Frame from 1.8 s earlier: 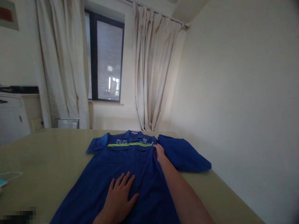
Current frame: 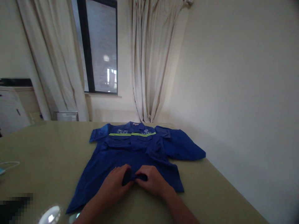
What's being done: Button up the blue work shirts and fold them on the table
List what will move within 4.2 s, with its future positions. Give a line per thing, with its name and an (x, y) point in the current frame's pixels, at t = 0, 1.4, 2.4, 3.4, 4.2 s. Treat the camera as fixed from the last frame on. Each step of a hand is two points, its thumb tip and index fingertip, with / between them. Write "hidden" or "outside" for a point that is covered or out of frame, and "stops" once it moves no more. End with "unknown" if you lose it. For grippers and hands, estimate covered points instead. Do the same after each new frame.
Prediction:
left hand: (130, 182)/(132, 173) (133, 175)/(134, 176) (131, 175)/(136, 175) (135, 170)/(133, 178) (136, 173)/(132, 171)
right hand: (136, 180)/(134, 177) (137, 174)/(138, 173) (137, 171)/(136, 175) (139, 177)/(137, 176) (139, 173)/(138, 173)

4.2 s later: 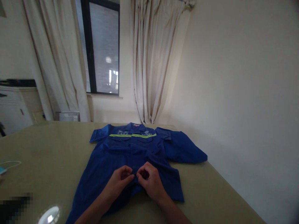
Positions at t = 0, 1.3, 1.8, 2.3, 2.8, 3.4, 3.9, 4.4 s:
left hand: (136, 175)/(132, 172) (126, 181)/(136, 174) (133, 180)/(136, 177) (133, 178)/(136, 180) (133, 174)/(135, 174) (134, 178)/(137, 178) (132, 176)/(134, 177) (134, 176)/(134, 176)
right hand: (138, 174)/(137, 175) (132, 189)/(135, 178) (141, 173)/(138, 166) (138, 170)/(139, 169) (139, 170)/(138, 169) (137, 173)/(137, 176) (137, 172)/(135, 175) (139, 176)/(136, 176)

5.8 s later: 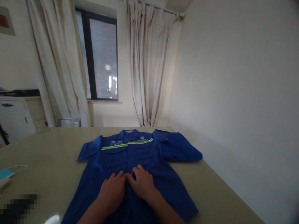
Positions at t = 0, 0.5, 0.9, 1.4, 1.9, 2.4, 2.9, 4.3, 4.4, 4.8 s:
blue work shirt with yellow reflective stripe: (128, 169) (131, 167) (132, 164) (131, 164) (131, 165) (132, 164) (132, 164) (131, 174) stops
left hand: (121, 184)/(127, 178) (125, 161)/(127, 163) (130, 171)/(134, 171) (130, 166)/(133, 169) (129, 168)/(133, 170) (131, 166)/(133, 170) (132, 166)/(131, 164) (119, 175)/(122, 173) (123, 166)/(123, 169) (128, 164)/(130, 165)
right hand: (127, 176)/(131, 176) (137, 168)/(137, 172) (138, 164)/(138, 170) (135, 166)/(134, 167) (134, 169)/(132, 167) (133, 167)/(131, 167) (135, 168)/(134, 168) (136, 166)/(134, 166) (138, 164)/(135, 167) (135, 160)/(134, 161)

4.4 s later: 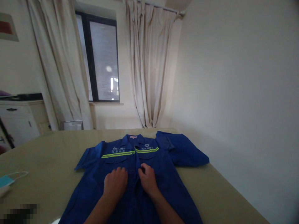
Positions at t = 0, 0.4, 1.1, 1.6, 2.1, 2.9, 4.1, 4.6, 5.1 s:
left hand: (125, 172)/(125, 175) (130, 170)/(132, 171) (130, 168)/(133, 168) (131, 167)/(134, 167) (132, 168)/(134, 167) (133, 167)/(133, 168) (131, 168)/(132, 172) (131, 165)/(132, 171) (132, 169)/(134, 168)
right hand: (140, 169)/(138, 173) (137, 165)/(136, 166) (135, 168)/(132, 167) (135, 167)/(132, 168) (135, 168)/(135, 168) (134, 170)/(133, 170) (135, 170)/(133, 170) (134, 168)/(134, 169) (134, 164)/(135, 169)

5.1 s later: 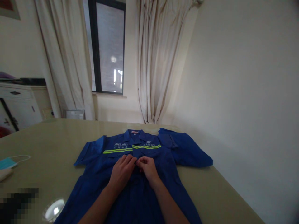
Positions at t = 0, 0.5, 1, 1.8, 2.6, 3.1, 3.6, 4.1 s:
blue work shirt with yellow reflective stripe: (135, 175) (133, 181) (132, 193) (137, 191) (136, 189) stops
left hand: (134, 163)/(136, 163) (127, 174)/(129, 162) (125, 180)/(130, 173) (134, 166)/(138, 158) (134, 161)/(137, 162) (137, 162)/(138, 160) (134, 165)/(136, 162) (133, 161)/(134, 164)
right hand: (136, 159)/(137, 164) (139, 175)/(137, 167) (138, 165)/(140, 164) (141, 165)/(140, 165) (139, 162)/(136, 162) (141, 163)/(138, 163) (140, 163)/(139, 163) (143, 159)/(141, 159)

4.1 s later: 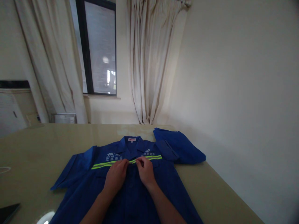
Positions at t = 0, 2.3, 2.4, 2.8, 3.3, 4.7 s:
blue work shirt with yellow reflective stripe: (132, 190) (134, 182) (134, 184) (131, 178) (131, 178) (130, 175)
left hand: (127, 164)/(129, 167) (98, 184)/(98, 169) (98, 188)/(99, 172) (124, 178)/(121, 164) (106, 157)/(105, 155) (107, 157)/(108, 151)

